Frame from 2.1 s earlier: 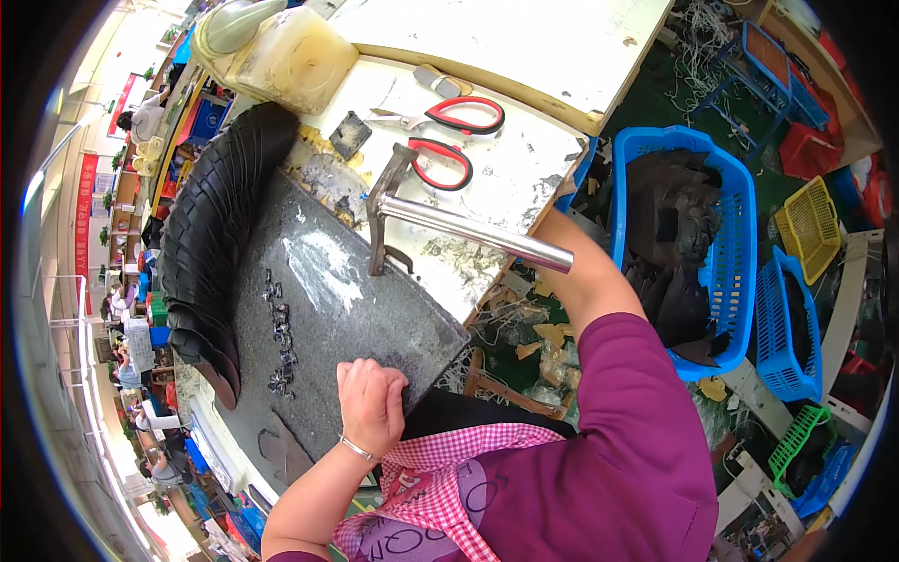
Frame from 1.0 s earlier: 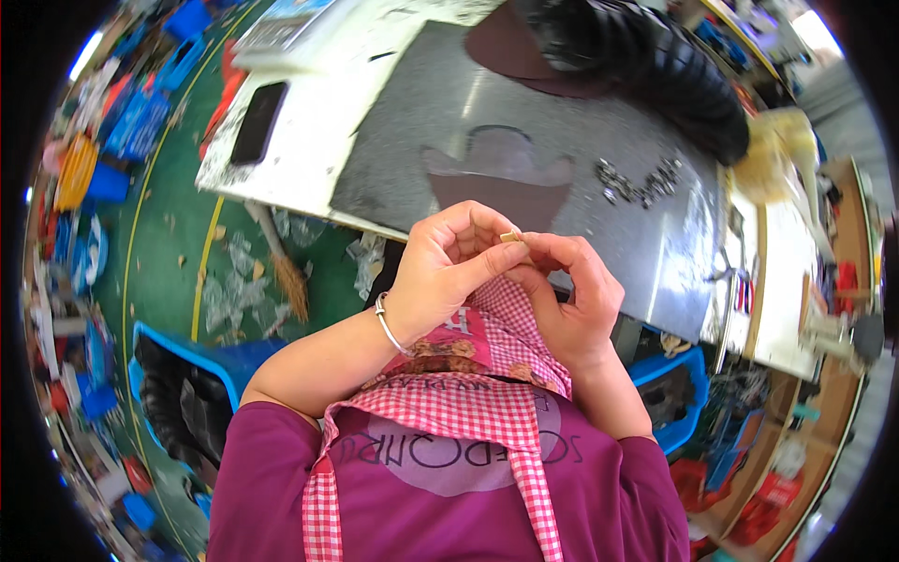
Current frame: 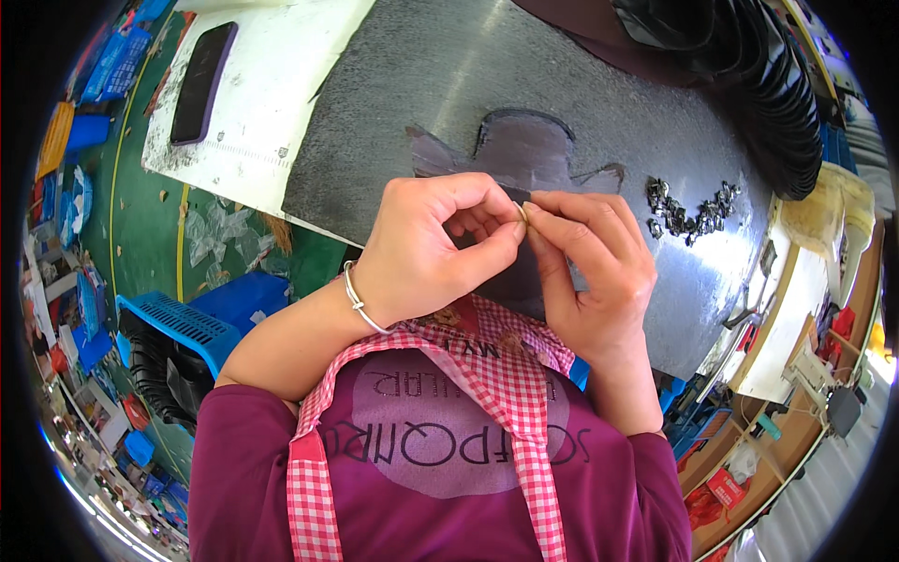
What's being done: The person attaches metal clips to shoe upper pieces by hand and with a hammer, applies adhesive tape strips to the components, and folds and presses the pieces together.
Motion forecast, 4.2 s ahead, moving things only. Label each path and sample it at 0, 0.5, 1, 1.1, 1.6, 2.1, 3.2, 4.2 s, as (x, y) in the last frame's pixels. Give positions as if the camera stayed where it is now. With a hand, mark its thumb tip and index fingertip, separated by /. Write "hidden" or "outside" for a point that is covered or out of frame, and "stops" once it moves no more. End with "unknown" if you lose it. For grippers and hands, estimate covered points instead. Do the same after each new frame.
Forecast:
flat dark leather shoe vamp with tongue: (517, 194) (517, 194) (517, 194) (517, 194) (519, 278) (517, 281) (504, 294) (501, 296)
white adhesive tape strip: (521, 214) (545, 253) (533, 206) (558, 217) (563, 225) (561, 221) (532, 233) (520, 236)
tan tape backing paper: hidden (558, 228) (557, 226) hidden hidden hidden (571, 248) (558, 242)
left hand: (513, 232)/(508, 230) (514, 243)/(509, 238) (511, 209)/(509, 204) (513, 184)/(525, 173) (501, 213)/(531, 190) (511, 223)/(526, 195) (532, 245)/(528, 222) (532, 246)/(530, 229)
right hand: (544, 230)/(540, 207) (570, 225)/(560, 213) (528, 239)/(565, 197) (557, 226)/(573, 209) (569, 224)/(572, 203) (562, 221)/(568, 198) (587, 251)/(586, 239) (559, 248)/(568, 250)

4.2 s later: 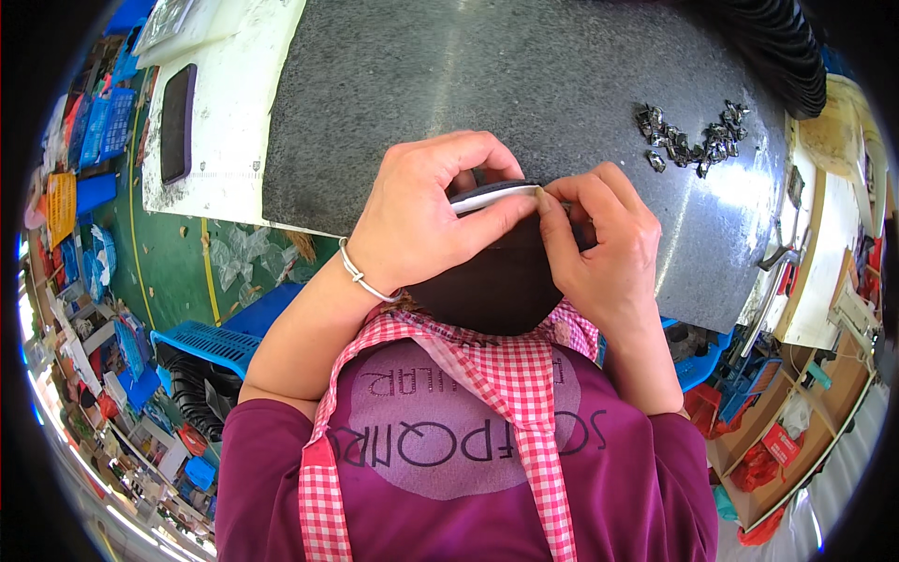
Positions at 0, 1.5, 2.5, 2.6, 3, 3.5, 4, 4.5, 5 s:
flat dark leather shoe vamp with tongue: (494, 264) (503, 239) (511, 214) (507, 213) (507, 210) (507, 211) (504, 209) (477, 222) (475, 226)
white adhesive tape strip: (497, 195) (508, 169) (487, 141) (481, 140) (476, 136) (476, 138) (468, 139) (492, 149) hidden
tan tape backing paper: (542, 194) (677, 333) hidden hidden hidden hidden hidden hidden hidden
left hand: (512, 203)/(507, 186) (499, 133)/(532, 100) (469, 96)/(489, 69) (461, 93)/(481, 69) (462, 92)/(480, 69) (460, 93)/(479, 70) (439, 105)/(452, 61) (464, 120)/(466, 101) (472, 197)/(476, 108)
right hand: (545, 201)/(555, 200) (674, 349)/(689, 314) (714, 302)/(712, 310) (727, 315)/(724, 322) (726, 328)/(723, 335) (729, 321)/(722, 336) (748, 319)/(742, 327) (483, 251)/(480, 173) (478, 242)/(496, 175)

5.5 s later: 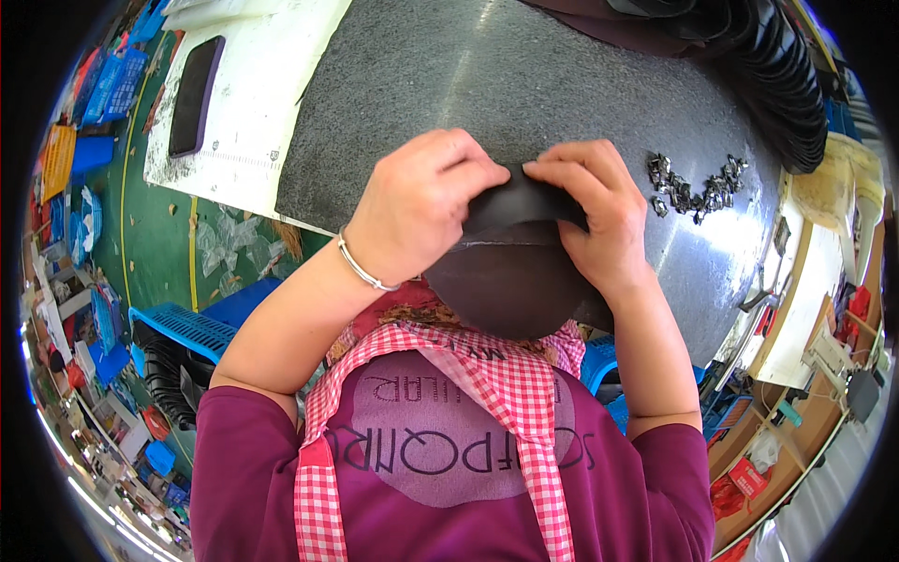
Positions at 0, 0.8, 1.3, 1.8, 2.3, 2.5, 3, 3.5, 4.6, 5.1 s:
flat dark leather shoe vamp with tongue: (508, 256) (515, 257) (506, 259) (504, 256) (499, 257) (499, 258) (513, 261) (566, 362) (626, 358) (610, 353)
left hand: (457, 189)/(502, 166) (476, 201)/(496, 174) (464, 205)/(495, 186) (457, 209)/(486, 190) (453, 207)/(483, 185) (419, 210)/(476, 192) (498, 211)/(494, 171) (572, 333)/(584, 326) (622, 353)/(625, 347) (607, 354)/(616, 334)
right hand: (556, 212)/(536, 168) (565, 226)/(540, 178) (562, 221)/(540, 186) (564, 224)/(541, 184) (561, 223)/(539, 183) (569, 244)/(545, 198) (558, 244)/(552, 204) (582, 352)/(601, 348) (595, 384)/(616, 374) (604, 376)/(607, 368)

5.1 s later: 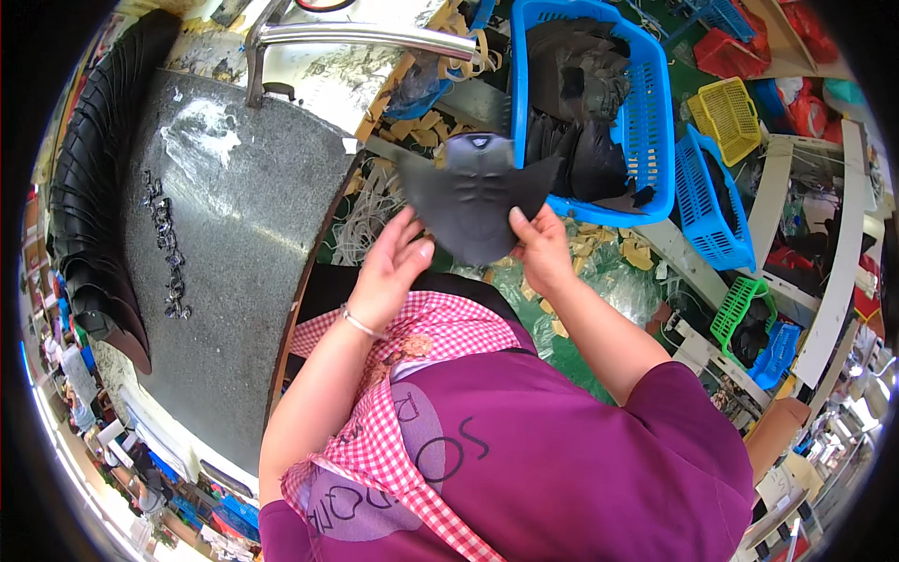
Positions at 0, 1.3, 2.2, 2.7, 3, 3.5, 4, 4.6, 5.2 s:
small dark lump: hidden (276, 345) (269, 193) hidden hidden hidden hidden hidden hidden
left hand: (425, 246)/(421, 211) (278, 333)/(262, 320) (205, 354)/(180, 337) (211, 379)/(181, 362) (155, 201)/(141, 187) (312, 60)/(310, 53) (762, 263)/(760, 253) (817, 313)/(832, 306) (806, 300)/(824, 293)
right hand: (511, 210)/(507, 198) (356, 145)/(341, 117) (249, 205)/(254, 182) (239, 245)/(248, 201) (257, 275)/(247, 230) (602, 359)/(614, 347) (459, 447)/(456, 447) (481, 416)/(469, 412) (538, 352)/(523, 357)

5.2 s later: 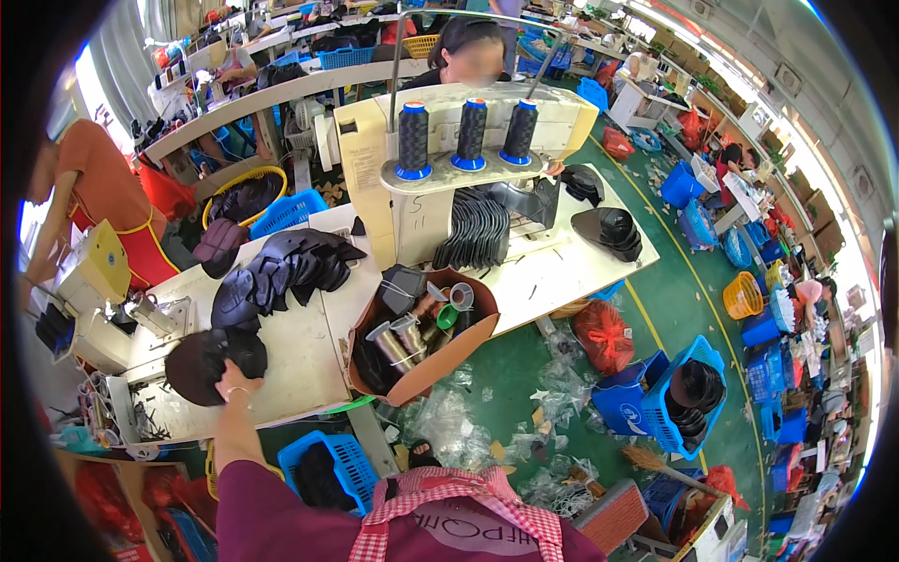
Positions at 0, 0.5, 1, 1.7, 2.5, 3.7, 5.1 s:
short stack of black shoe uppers: (215, 364) (384, 403) outside outside outside stops
left hand: (263, 383)/(223, 356) (426, 416)/(386, 399) outside outside (703, 558)/(713, 552) outside (706, 550)/outside
right hand: (547, 530)/(553, 521) (555, 541)/(560, 535) outside outside outside outside outside

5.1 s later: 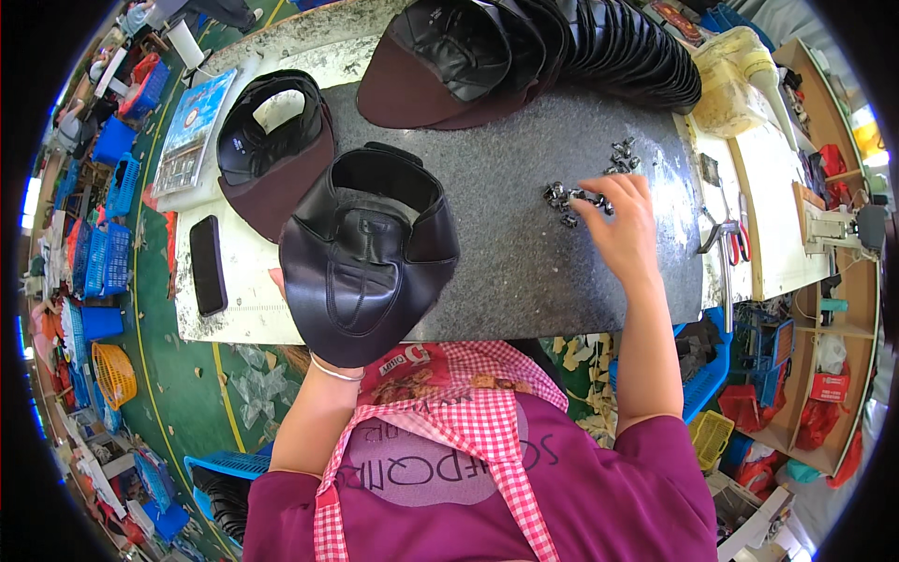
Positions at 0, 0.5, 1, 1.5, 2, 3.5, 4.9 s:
black shoe upper with heel strap: (368, 253) (367, 248) (375, 239) (363, 228) (365, 234) (375, 221) (385, 220)
small metal clip: hidden (584, 160) (526, 169) (393, 239) (397, 252) hidden hidden
left hand: (264, 272)/(328, 213) (279, 254)/(336, 215) (340, 234)/(379, 215) (362, 242)/(375, 221) (366, 253)/(373, 234) (393, 256)/(380, 232) (394, 260)/(385, 240)
right hand: (580, 203)/(591, 186) (568, 167)/(568, 157) (505, 181)/(518, 163) (416, 234)/(406, 223) (418, 256)/(399, 246) (415, 248)/(404, 230) (407, 250)/(419, 247)

